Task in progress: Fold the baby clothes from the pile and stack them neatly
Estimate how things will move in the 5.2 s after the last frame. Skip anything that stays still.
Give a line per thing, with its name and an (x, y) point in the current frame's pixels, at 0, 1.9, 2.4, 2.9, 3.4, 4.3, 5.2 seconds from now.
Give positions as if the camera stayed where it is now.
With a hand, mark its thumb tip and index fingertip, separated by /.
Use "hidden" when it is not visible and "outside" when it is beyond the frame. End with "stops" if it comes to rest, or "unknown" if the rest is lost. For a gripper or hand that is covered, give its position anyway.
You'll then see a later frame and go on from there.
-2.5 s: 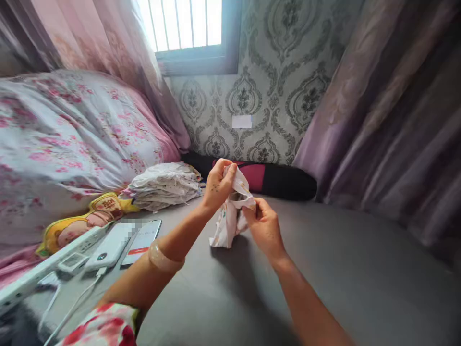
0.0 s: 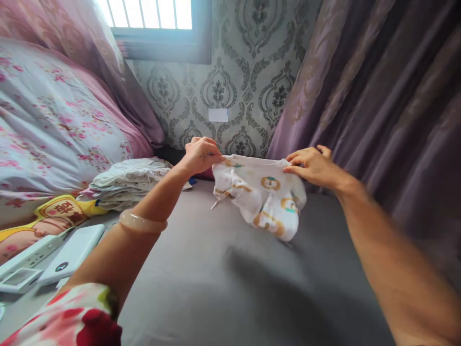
white long-sleeved baby shirt with lion print: (259, 194) (247, 319) (227, 280) (228, 262) (227, 244) (229, 241) (225, 238)
right hand: (284, 168)/(283, 171) (294, 218)/(282, 205) (254, 233)/(256, 234) (250, 217)/(251, 218) (246, 206)/(247, 206) (276, 222)/(278, 225) (319, 238)/(309, 235)

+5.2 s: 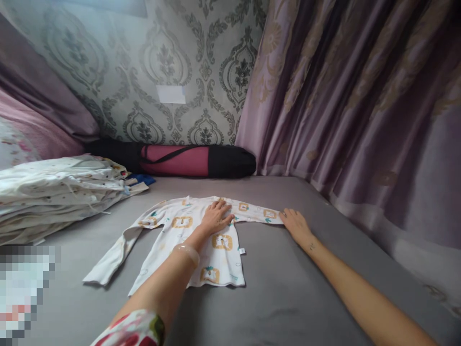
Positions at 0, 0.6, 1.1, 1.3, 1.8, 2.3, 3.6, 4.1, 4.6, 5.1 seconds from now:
left hand: (233, 216)/(232, 207) (239, 221)/(235, 214) (235, 213)/(231, 220) (208, 199)/(209, 202) (186, 197)/(185, 199) (185, 196)/(181, 196) (245, 260)/(240, 252) (242, 277)/(240, 280) (247, 272)/(248, 276) (216, 273)/(219, 273)

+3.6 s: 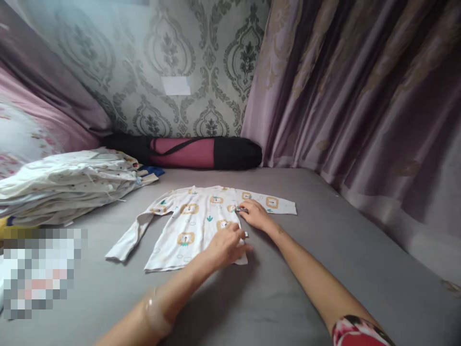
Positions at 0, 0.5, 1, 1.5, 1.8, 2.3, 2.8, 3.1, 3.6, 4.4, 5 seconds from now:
left hand: (249, 246)/(244, 239) (245, 261)/(244, 265) (251, 257)/(251, 261) (220, 255)/(224, 256) (132, 225)/(130, 228) (124, 222)/(117, 225) (107, 201)/(110, 201) (108, 201)/(112, 200) (121, 196)/(124, 195) (134, 201)/(135, 197) (172, 207)/(165, 209)
right hand: (241, 211)/(239, 209) (240, 208)/(237, 210) (242, 205)/(239, 208) (217, 227)/(217, 214) (217, 227)/(217, 214) (205, 213)/(206, 204) (177, 197)/(177, 191) (172, 197)/(177, 190) (172, 199)/(175, 191) (176, 195)/(178, 187) (150, 269)/(152, 265)

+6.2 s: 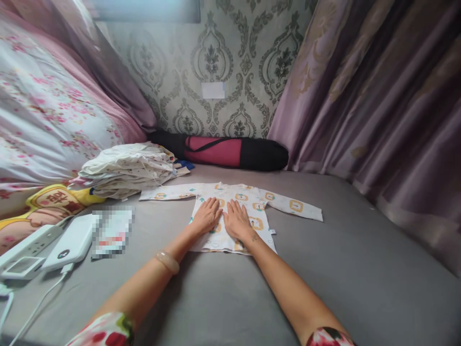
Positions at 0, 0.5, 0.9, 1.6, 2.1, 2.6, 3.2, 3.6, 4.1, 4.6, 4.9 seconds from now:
left hand: (220, 210)/(220, 203) (206, 216)/(208, 204) (231, 232)/(230, 218) (203, 239)/(211, 226) (227, 251)/(225, 253) (215, 246)/(221, 244) (180, 247)/(189, 250) (230, 229)/(236, 219) (247, 239)/(245, 221) stops
right hand: (226, 211)/(228, 202) (253, 218)/(253, 207) (232, 225)/(231, 213) (258, 255)/(247, 239) (244, 253)/(243, 254) (249, 247)/(243, 245) (282, 252)/(274, 257) (239, 238)/(237, 221) (247, 189)/(243, 189) (244, 183)/(243, 183) (244, 185)/(242, 182)

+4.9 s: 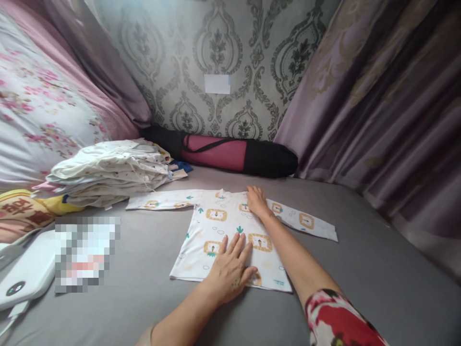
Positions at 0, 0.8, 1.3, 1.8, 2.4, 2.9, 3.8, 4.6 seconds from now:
left hand: (255, 269)/(253, 243) (241, 254)/(243, 238) (236, 246)/(220, 226) (235, 246)/(220, 227) (241, 255)/(227, 231) (246, 256)/(247, 243) (266, 208)/(267, 204) (276, 218)/(267, 199)
right hand: (248, 194)/(246, 189) (233, 195)/(234, 190) (220, 188)/(221, 190) (223, 190)/(223, 186) (235, 199)/(244, 192) (305, 207)/(299, 205) (331, 215)/(330, 217) (320, 173)/(320, 176)

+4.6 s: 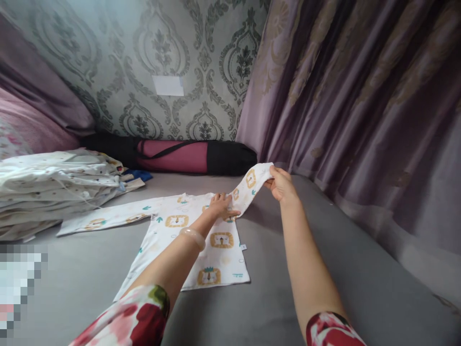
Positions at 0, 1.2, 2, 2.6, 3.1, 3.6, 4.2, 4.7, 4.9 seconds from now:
left hand: (239, 213)/(232, 197) (184, 196)/(186, 199) (180, 204)/(183, 194) (177, 210)/(180, 195) (176, 207)/(179, 195) (174, 209)/(179, 199) (191, 210)/(188, 201) (187, 209)/(186, 202) (186, 210)/(185, 202)
right hand: (268, 166)/(268, 169) (222, 170)/(222, 172) (227, 215)/(227, 206) (229, 220)/(225, 214) (211, 199)/(217, 193) (210, 202)/(221, 193) (212, 203)/(223, 195) (204, 203)/(208, 195) (204, 205)/(208, 196)

